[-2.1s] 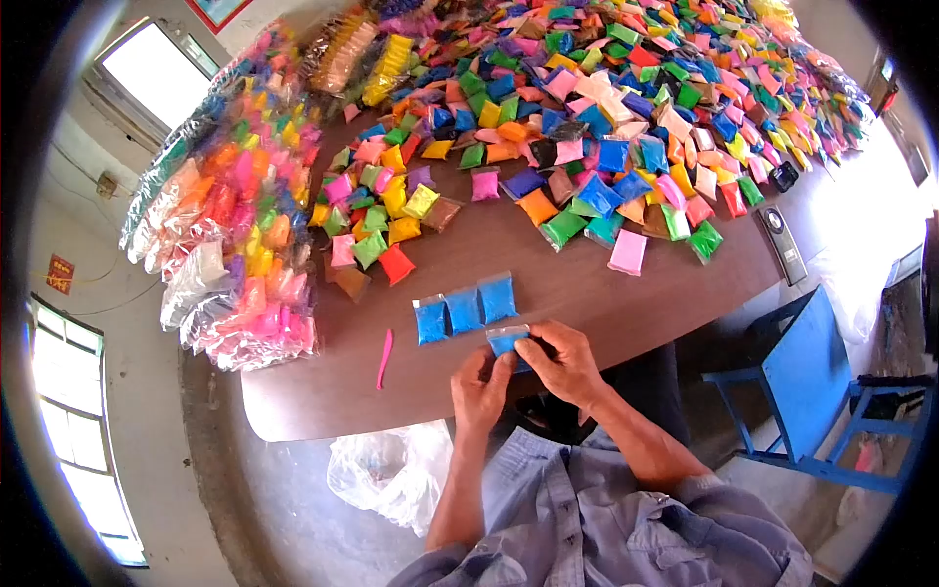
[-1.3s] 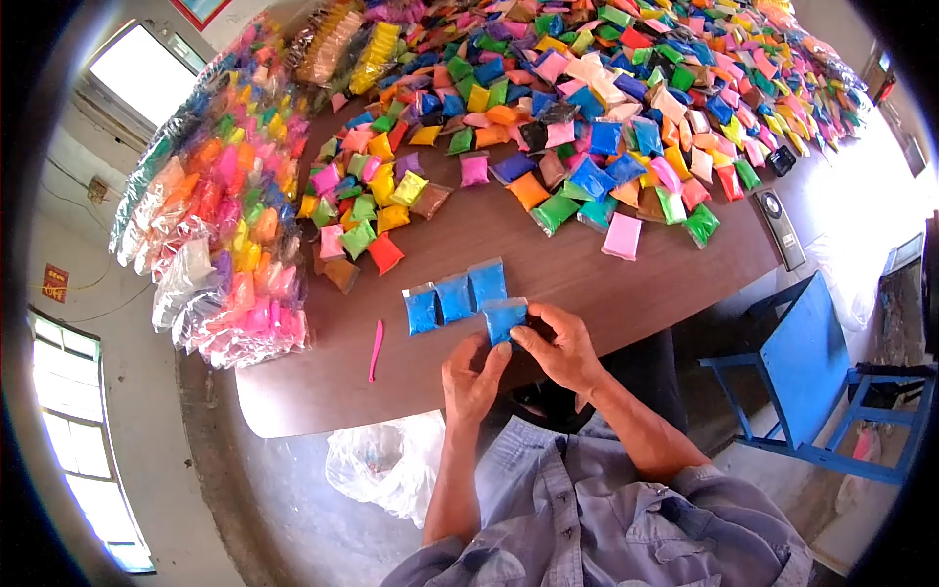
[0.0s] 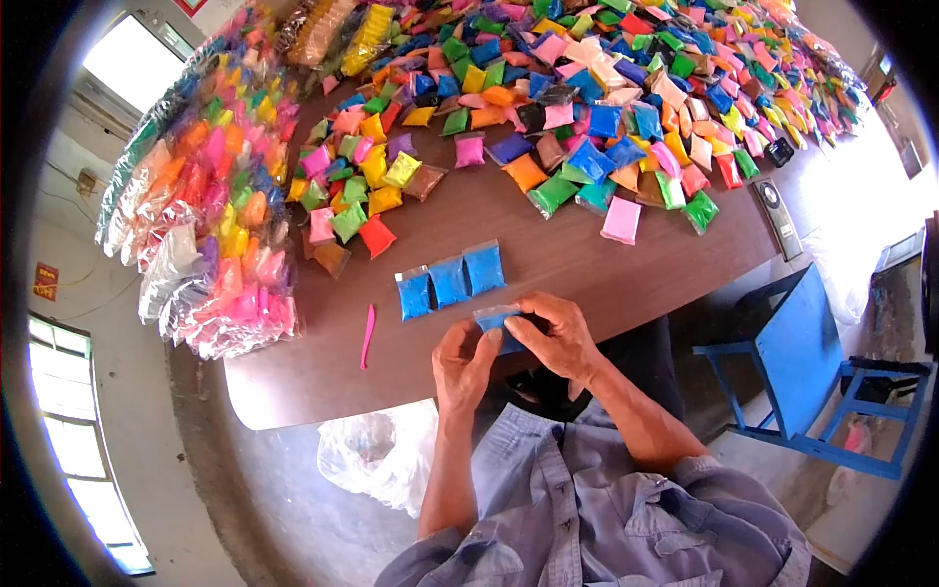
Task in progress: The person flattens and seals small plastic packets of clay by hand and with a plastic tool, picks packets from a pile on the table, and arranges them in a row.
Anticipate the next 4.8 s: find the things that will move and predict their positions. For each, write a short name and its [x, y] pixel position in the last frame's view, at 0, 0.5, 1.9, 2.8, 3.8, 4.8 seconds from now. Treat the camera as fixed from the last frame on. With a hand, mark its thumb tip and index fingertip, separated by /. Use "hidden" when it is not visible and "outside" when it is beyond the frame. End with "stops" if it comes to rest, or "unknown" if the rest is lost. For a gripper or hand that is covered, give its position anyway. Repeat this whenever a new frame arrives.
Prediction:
right hand: [512, 325]/[506, 314] [508, 326]/[505, 317] [512, 304]/[517, 312] [506, 318]/[505, 307] [510, 325]/[511, 319] [505, 313]/[508, 307]

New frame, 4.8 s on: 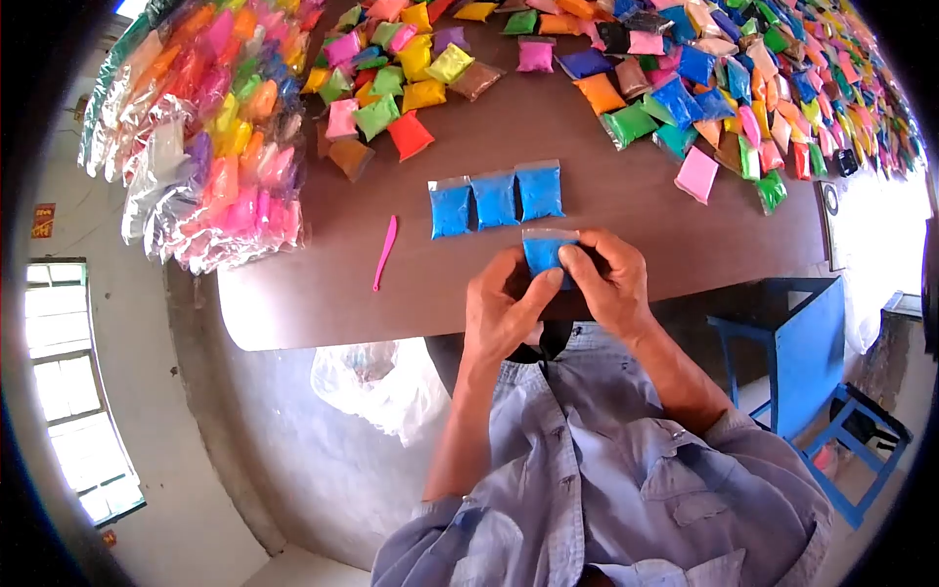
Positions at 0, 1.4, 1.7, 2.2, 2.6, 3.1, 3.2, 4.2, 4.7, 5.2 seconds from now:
blue clay packet: [549, 254] [546, 258] [542, 263] [530, 273] [529, 272] [525, 271] [526, 276] [533, 289] stops
pink plastic clay tool: [386, 252] [386, 252] [386, 252] [386, 252] [390, 256] [397, 280] [398, 285] [518, 277] [524, 286] [511, 299]
left hand: [551, 267]/[545, 262] [532, 264]/[532, 255] [531, 262]/[534, 257] [406, 264]/[393, 255] [384, 264]/[380, 261] [389, 286]/[386, 288] [389, 292]/[385, 297] [515, 281]/[515, 277] [514, 292]/[514, 286] [501, 309]/[501, 302]
right hand: [566, 252]/[567, 244] [555, 269]/[552, 245] [556, 267]/[554, 251] [541, 266]/[546, 240] [562, 289]/[564, 260] [551, 298]/[543, 277] [553, 301]/[544, 282] [556, 314]/[548, 298] stops

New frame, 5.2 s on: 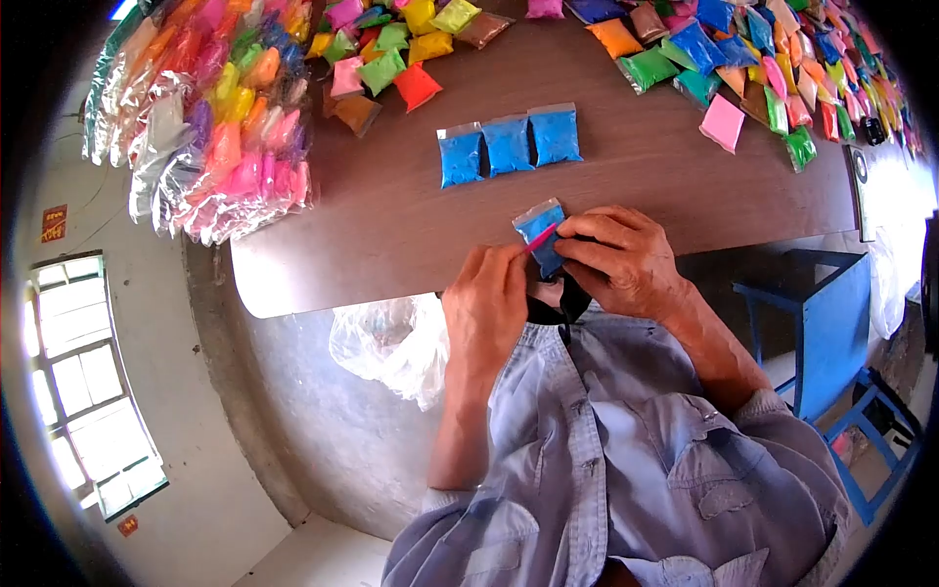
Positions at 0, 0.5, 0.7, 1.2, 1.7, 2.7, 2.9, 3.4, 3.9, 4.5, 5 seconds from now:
blue clay packet: [543, 236] [544, 239] [543, 238] [543, 237] [547, 236] [596, 202] [598, 204] [594, 218] [600, 219] [605, 222] [606, 225]
pink plastic clay tool: [527, 249] [522, 250] [491, 241] [503, 225] [492, 241] [577, 224] [550, 210] [559, 214] [574, 199] [603, 250] [593, 257]
left hand: [515, 259]/[515, 252] [511, 257]/[511, 249] [486, 250]/[484, 245] [495, 230]/[494, 223] [487, 247]/[483, 238] [566, 232]/[566, 223] [544, 220]/[541, 213] [550, 219]/[548, 216] [564, 202]/[562, 204] [582, 252]/[581, 246] [578, 255]/[574, 252]
right hand: [572, 265]/[563, 247] [572, 264]/[565, 249] [573, 266]/[566, 250] [574, 265]/[567, 249] [573, 265]/[570, 249] [620, 228]/[624, 205] [619, 232]/[625, 209] [618, 243]/[623, 223] [618, 242]/[627, 227] [624, 239]/[630, 228] [628, 238]/[631, 228]

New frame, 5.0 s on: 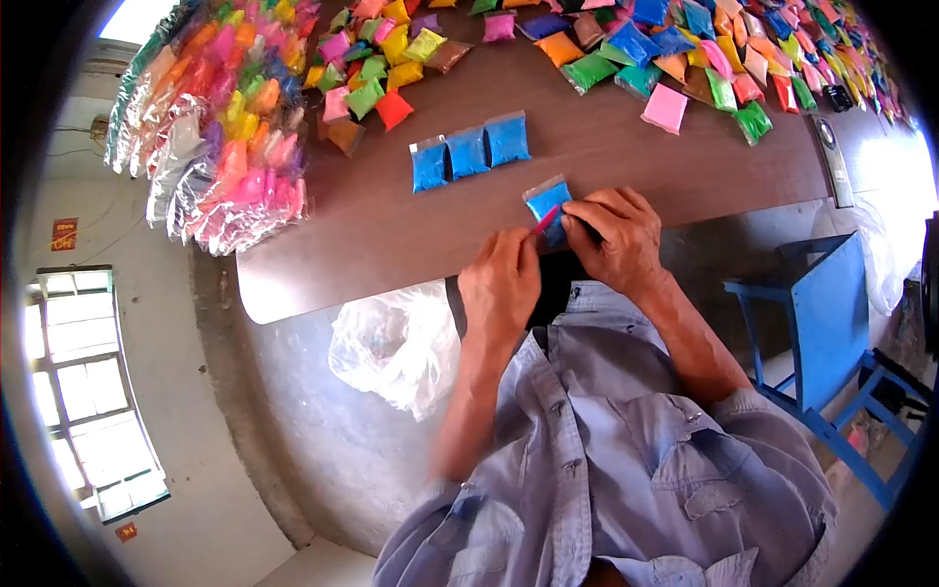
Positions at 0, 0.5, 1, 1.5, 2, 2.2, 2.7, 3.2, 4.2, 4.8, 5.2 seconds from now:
pink plastic clay tool: [534, 233] [529, 241] [507, 235] [490, 231] [490, 230] [531, 236] [509, 236] [502, 235] [484, 237] [367, 225] [358, 221]
left hand: [527, 238]/[525, 236] [519, 250]/[518, 244] [505, 248]/[504, 242] [487, 243]/[484, 237] [489, 241]/[485, 236] [526, 250]/[524, 246] [503, 250]/[501, 246] [500, 247]/[499, 242] [483, 250]/[478, 245] [365, 233]/[365, 229] [355, 226]/[353, 220]
right hand: [574, 219]/[574, 208] [570, 220]/[568, 197] [559, 216]/[570, 197] [559, 208]/[560, 192] [560, 206]/[561, 192] [560, 205]/[561, 193] [560, 207]/[565, 193] [560, 212]/[564, 193] [553, 217]/[564, 196] [553, 210]/[557, 182] [539, 205]/[534, 172]

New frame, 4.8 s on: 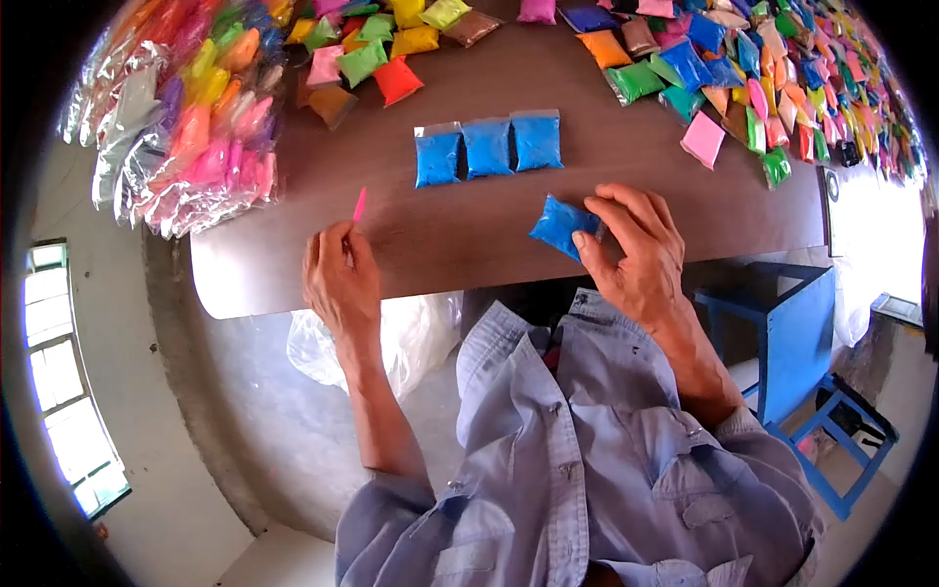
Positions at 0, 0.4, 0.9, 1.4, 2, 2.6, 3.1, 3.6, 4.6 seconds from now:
blue clay packet: [566, 227] [566, 228] [570, 225] [562, 122] [540, 138] stops
left hand: [353, 233]/[353, 227] [339, 221]/[335, 213] [332, 220]/[330, 215] [331, 220]/[327, 215] [330, 219]/[328, 213] [332, 219]/[330, 214] [333, 219]/[329, 213] [337, 219]/[336, 215] [338, 112]/[335, 112]
right hand: [586, 235]/[596, 206] [573, 228]/[573, 189] [565, 231]/[561, 208] [562, 137]/[556, 116] [550, 160]/[543, 148] [534, 177]/[533, 143] [540, 171]/[537, 145] [488, 297]/[483, 289] [405, 300]/[409, 292]

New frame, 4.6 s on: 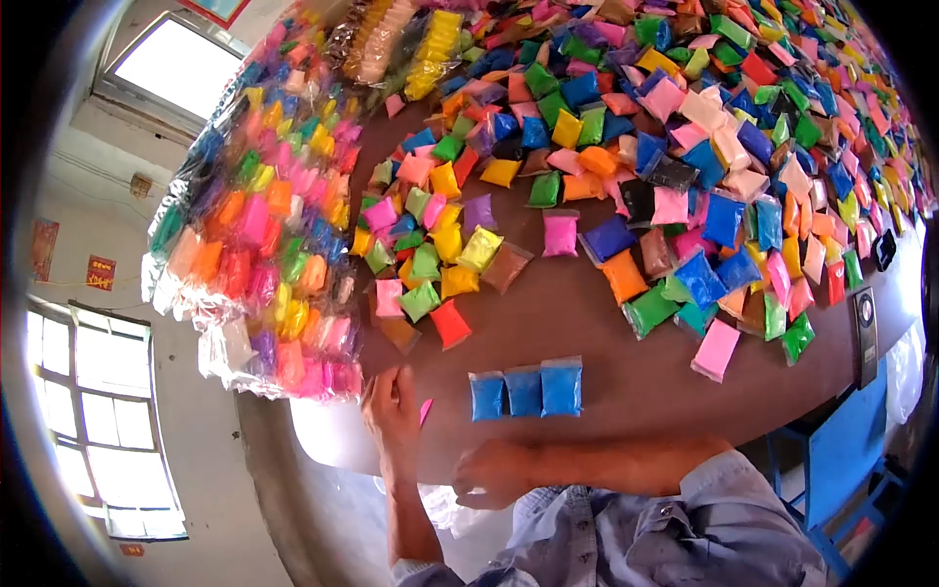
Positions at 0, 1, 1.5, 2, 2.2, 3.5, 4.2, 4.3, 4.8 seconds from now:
blue clay packet: [418, 141] [418, 141] [418, 141] [424, 145] [420, 152] [518, 472] [522, 456] stops
left hand: [404, 372]/[402, 368] [411, 160]/[394, 154] [413, 156]/[407, 158] [420, 159]/[417, 138] [412, 164]/[409, 144] [490, 497]/[500, 478] [512, 455]/[510, 438] [504, 446]/[494, 430] [526, 474]/[519, 463]
right hand: [463, 501]/[468, 492] [462, 500]/[470, 492] [464, 499]/[469, 492] [463, 499]/[470, 492] [465, 496]/[467, 489] [522, 471]/[526, 473] [555, 472]/[553, 458] [550, 474]/[542, 463] [557, 471]/[546, 467]

